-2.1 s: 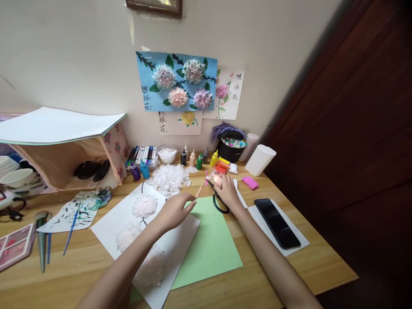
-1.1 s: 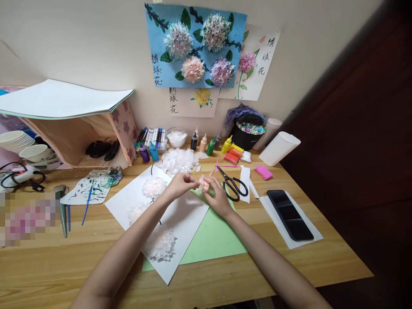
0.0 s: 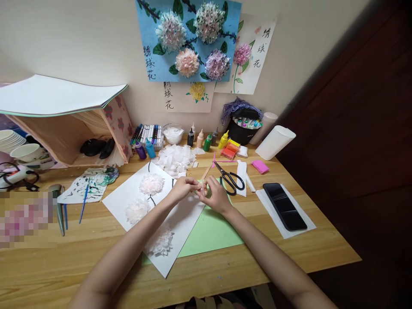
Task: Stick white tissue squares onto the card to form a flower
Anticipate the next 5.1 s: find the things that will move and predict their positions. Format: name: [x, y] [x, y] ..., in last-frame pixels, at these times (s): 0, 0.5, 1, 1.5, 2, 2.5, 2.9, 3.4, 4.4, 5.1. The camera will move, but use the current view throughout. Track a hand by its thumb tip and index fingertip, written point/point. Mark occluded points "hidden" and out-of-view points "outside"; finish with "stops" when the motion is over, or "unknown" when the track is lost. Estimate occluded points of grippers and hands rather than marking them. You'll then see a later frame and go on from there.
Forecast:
clear packet of peach clay: [202, 186] [203, 184] [204, 180] [203, 181] [205, 182] [205, 184] [205, 188] [203, 192] [207, 187] [212, 172]
left hand: [203, 187]/[202, 189] [201, 186]/[200, 189] [203, 184]/[200, 184] [201, 188]/[203, 176] [199, 188]/[206, 171] [202, 192]/[205, 166] [207, 194]/[207, 168] [200, 195]/[204, 169] [204, 194]/[211, 173] [210, 178]/[209, 170]
right hand: [198, 192]/[204, 191] [203, 187]/[205, 190] [212, 181]/[211, 185] [205, 183]/[208, 183] [207, 185]/[209, 179] [209, 184]/[204, 180] [204, 191]/[203, 186] [199, 195]/[198, 191] [204, 190]/[203, 189] [232, 167]/[223, 176]

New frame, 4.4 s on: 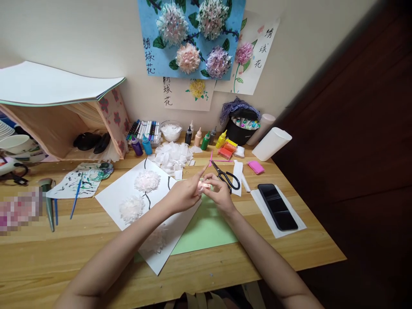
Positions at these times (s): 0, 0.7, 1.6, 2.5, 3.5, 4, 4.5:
clear packet of peach clay: [203, 185] [208, 170] [206, 169] hidden [199, 162] hidden hidden
small lump of peach clay: hidden [221, 174] [213, 173] hidden [223, 170] [209, 167] [180, 162]
left hand: [199, 192]/[207, 171] [206, 177]/[206, 168] [210, 173]/[200, 165] [209, 181]/[204, 181] [219, 161]/[218, 167] [205, 171]/[208, 165] [181, 163]/[193, 160]
right hand: [199, 188]/[199, 187] [228, 166]/[219, 175] [215, 172]/[211, 168] [212, 176]/[208, 172] [221, 172]/[222, 170] [215, 175]/[214, 165] [181, 164]/[181, 164]

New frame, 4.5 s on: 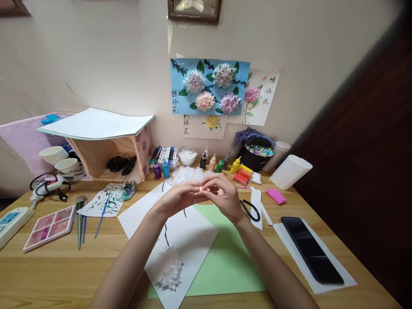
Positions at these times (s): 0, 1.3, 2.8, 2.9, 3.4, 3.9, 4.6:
small lump of peach clay: [202, 189] [198, 187] [204, 187] [207, 188] [210, 191] hidden hidden
left hand: [203, 190]/[213, 187] [199, 185]/[207, 179] [205, 192]/[213, 175] [207, 194]/[214, 177] [200, 179]/[205, 178] [194, 176]/[215, 175] [177, 173]/[180, 165]
right hand: [202, 191]/[202, 190] [204, 188]/[204, 187] [205, 187]/[209, 189] [208, 187]/[212, 189] [213, 189]/[206, 176] [189, 204]/[180, 181] [202, 198]/[204, 216]

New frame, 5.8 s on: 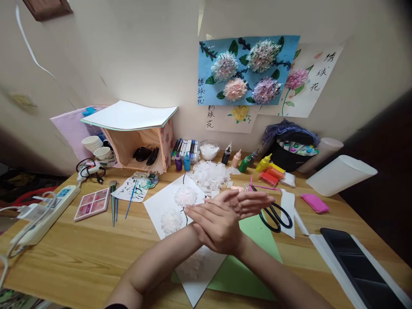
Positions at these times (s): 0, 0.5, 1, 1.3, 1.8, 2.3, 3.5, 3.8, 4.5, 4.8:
small lump of peach clay: hidden hidden hidden hidden [231, 184] [211, 210] hidden hidden [210, 221] [210, 221]
right hand: [197, 225]/[180, 217] [214, 204]/[201, 185] [227, 192]/[216, 180] [233, 187]/[229, 178] [229, 189]/[224, 177] [212, 212]/[208, 204] [215, 229]/[202, 218] [216, 231]/[203, 219] [221, 224]/[210, 211] [219, 232]/[206, 219]

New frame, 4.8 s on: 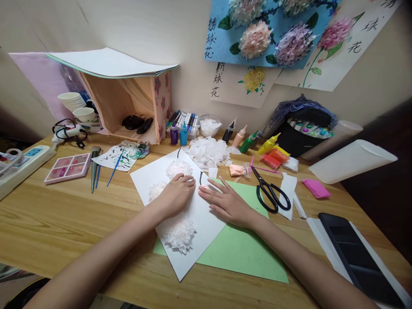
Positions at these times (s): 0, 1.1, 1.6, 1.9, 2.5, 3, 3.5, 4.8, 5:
right hand: [210, 208]/[198, 193] [219, 202]/[206, 191] [216, 202]/[205, 189] [213, 205]/[204, 187] [212, 213]/[201, 192] [215, 210]/[202, 198] [219, 202]/[207, 195] [212, 213]/[202, 193] [212, 213]/[202, 196]

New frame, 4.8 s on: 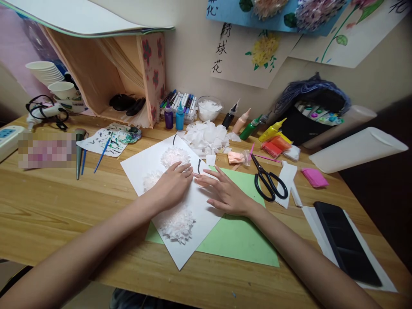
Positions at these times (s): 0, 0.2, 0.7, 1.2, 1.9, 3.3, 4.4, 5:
right hand: [208, 201]/[198, 181] [207, 201]/[198, 184] [208, 203]/[195, 188] [211, 197]/[198, 182] [220, 190]/[206, 183] [220, 192]/[206, 185] [211, 196]/[201, 179] [210, 201]/[199, 186]

